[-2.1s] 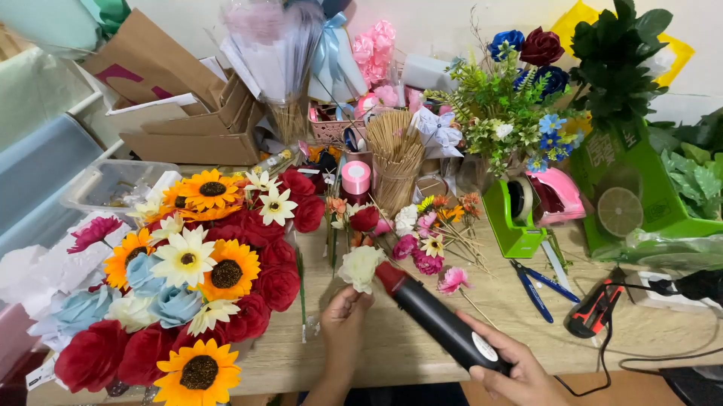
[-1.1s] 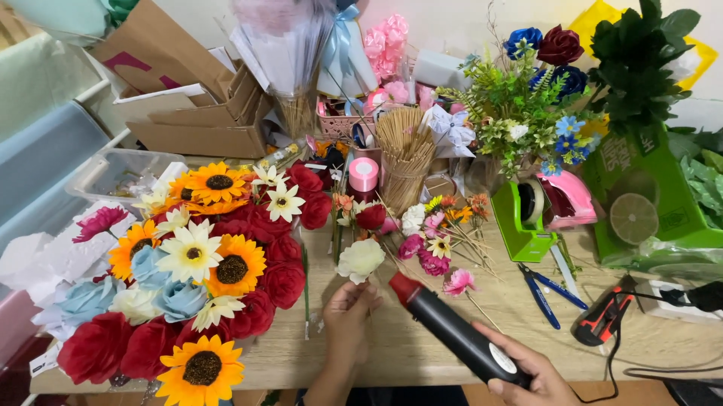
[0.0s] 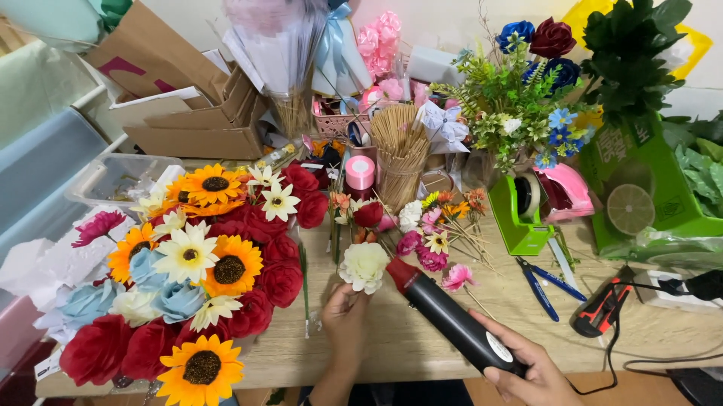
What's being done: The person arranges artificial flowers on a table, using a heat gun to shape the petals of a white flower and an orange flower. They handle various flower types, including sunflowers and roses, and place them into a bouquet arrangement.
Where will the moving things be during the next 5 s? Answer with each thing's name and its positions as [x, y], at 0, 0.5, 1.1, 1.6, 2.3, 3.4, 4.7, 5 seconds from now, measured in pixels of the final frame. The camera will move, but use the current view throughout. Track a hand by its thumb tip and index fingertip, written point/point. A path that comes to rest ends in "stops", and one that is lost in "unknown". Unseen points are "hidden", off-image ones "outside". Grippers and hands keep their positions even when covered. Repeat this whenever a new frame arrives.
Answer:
black heat gun with red nozzle: [452, 319] [452, 328] [436, 341] [448, 333] [479, 336] [475, 352] [385, 294] [385, 294]
white ruffled flower: [364, 267] [357, 264] [370, 266] [369, 274] [369, 293] [361, 298] [394, 332] [398, 330]
left hand: [372, 289]/[366, 280] [359, 286]/[353, 275] [368, 290]/[362, 279] [380, 295]/[368, 272] [361, 301]/[358, 284] [361, 309]/[358, 297] [388, 334]/[393, 326] [391, 338]/[398, 330]
right hand: [484, 373]/[471, 314] [486, 380]/[472, 319] [469, 386]/[453, 329] [479, 382]/[466, 325] [516, 389]/[503, 326] [575, 394]/[497, 337] [379, 356]/[425, 275] [374, 365]/[438, 282]

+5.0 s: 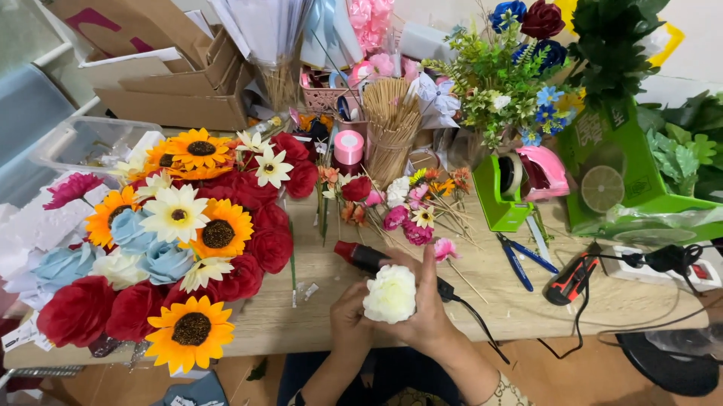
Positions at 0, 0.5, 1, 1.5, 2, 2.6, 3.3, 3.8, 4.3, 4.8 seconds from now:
white ruffled flower: [390, 294] [388, 304] [362, 303] [358, 315] [312, 328] [353, 292] [344, 256] [286, 249] [251, 253] [256, 261]
left hand: [381, 304]/[388, 296] [381, 311]/[385, 307] [353, 308]/[362, 298] [341, 325]/[343, 316] [297, 332]/[302, 321] [296, 324]/[289, 292] [260, 300]/[276, 273] [239, 293]/[256, 264] [272, 297]/[245, 234] [302, 325]/[229, 260]
right hand: [367, 326]/[431, 246] [367, 339]/[361, 284] [369, 375]/[351, 311] [353, 336]/[377, 252] [315, 374]/[301, 283] [352, 316]/[345, 255] [336, 276]/[346, 241] [287, 263]/[282, 240] [255, 278]/[240, 254] [259, 284]/[239, 263]

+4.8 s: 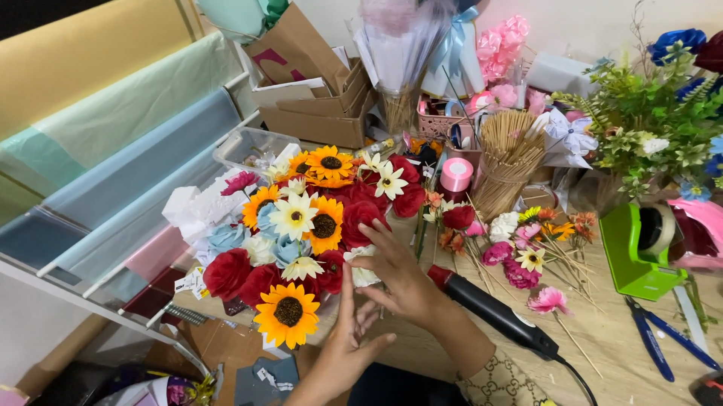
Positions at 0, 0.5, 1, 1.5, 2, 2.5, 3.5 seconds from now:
black heat gun with red nozzle: [493, 312] [485, 295] [533, 332] [556, 347] [549, 350] [544, 341] [525, 327]
red rose on a stick: [458, 217] [458, 217] [458, 217] [458, 217] [472, 213] [478, 251] [495, 300]
left hand: [394, 337]/[342, 262] [406, 352]/[389, 317] [445, 304]/[448, 300] [492, 245]/[482, 257] [471, 249]/[462, 239] [471, 249]/[475, 243] [462, 296]/[461, 309]
right hand: [361, 289]/[351, 266] [493, 331]/[492, 292] [557, 375]/[547, 328] [574, 390]/[574, 339] [573, 393]/[577, 347] [566, 383]/[578, 329] [485, 319]/[484, 287]

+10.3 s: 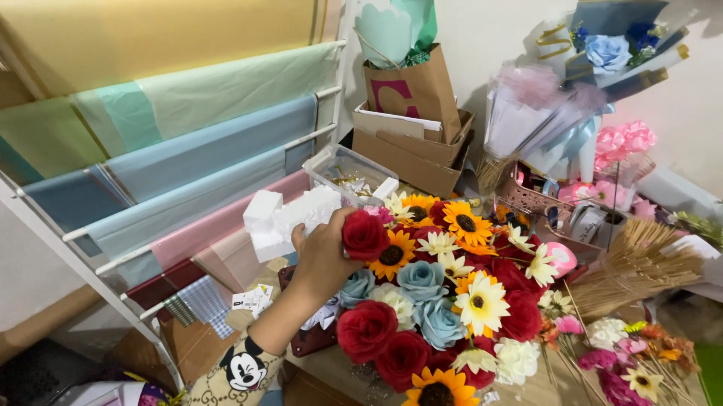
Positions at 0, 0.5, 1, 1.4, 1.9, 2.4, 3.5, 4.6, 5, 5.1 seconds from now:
red rose on a stick: [365, 235] [399, 270] [425, 271] stops
small orange flower sprig: hidden hidden [622, 309] [622, 309] [622, 309] [681, 342] [631, 370] [651, 385] outside outside
left hand: [369, 258]/[358, 215] [370, 260]/[360, 221] outside [579, 378]/[564, 378] [536, 330]/[533, 329] [587, 395]/[584, 365] [577, 399]/[581, 395] [572, 382]/[575, 362] [593, 389]/[591, 398] [596, 390]/[594, 382]

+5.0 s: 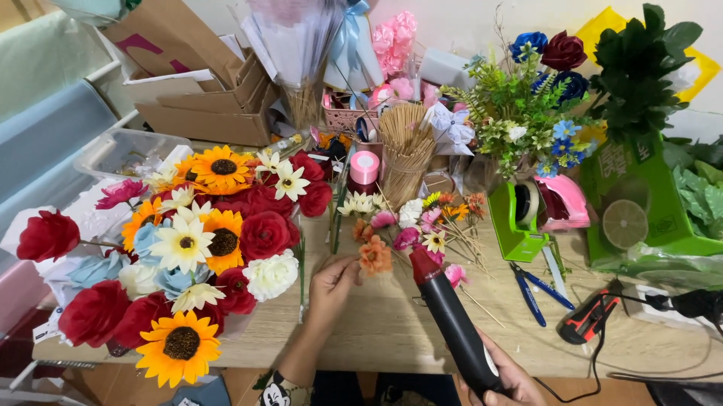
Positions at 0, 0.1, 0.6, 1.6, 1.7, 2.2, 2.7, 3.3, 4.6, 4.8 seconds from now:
black heat gun with red nozzle: [454, 325] [456, 326] [466, 333] [475, 332] [472, 328] [466, 328] [462, 323] [470, 330] [472, 331] [458, 336]
small orange flower sprig: [374, 255] [376, 258] [388, 254] [373, 262] [381, 265] [387, 271] [391, 282] [386, 285] [389, 288] [384, 291]
left hand: [358, 267]/[364, 274] [362, 266]/[366, 260] [369, 267]/[372, 262] [364, 266]/[371, 267] [367, 266]/[375, 264] [370, 270]/[379, 262] [376, 278]/[385, 270] [372, 279]/[383, 275] [369, 283]/[383, 278] [370, 283]/[380, 280]
right hand: [485, 396]/[473, 330] [487, 398]/[473, 332] [500, 400]/[483, 335] [518, 395]/[493, 329] [518, 395]/[490, 328] [506, 386]/[486, 325] [501, 376]/[486, 320] [510, 376]/[492, 322] [514, 383]/[495, 324] [503, 386]/[484, 330]

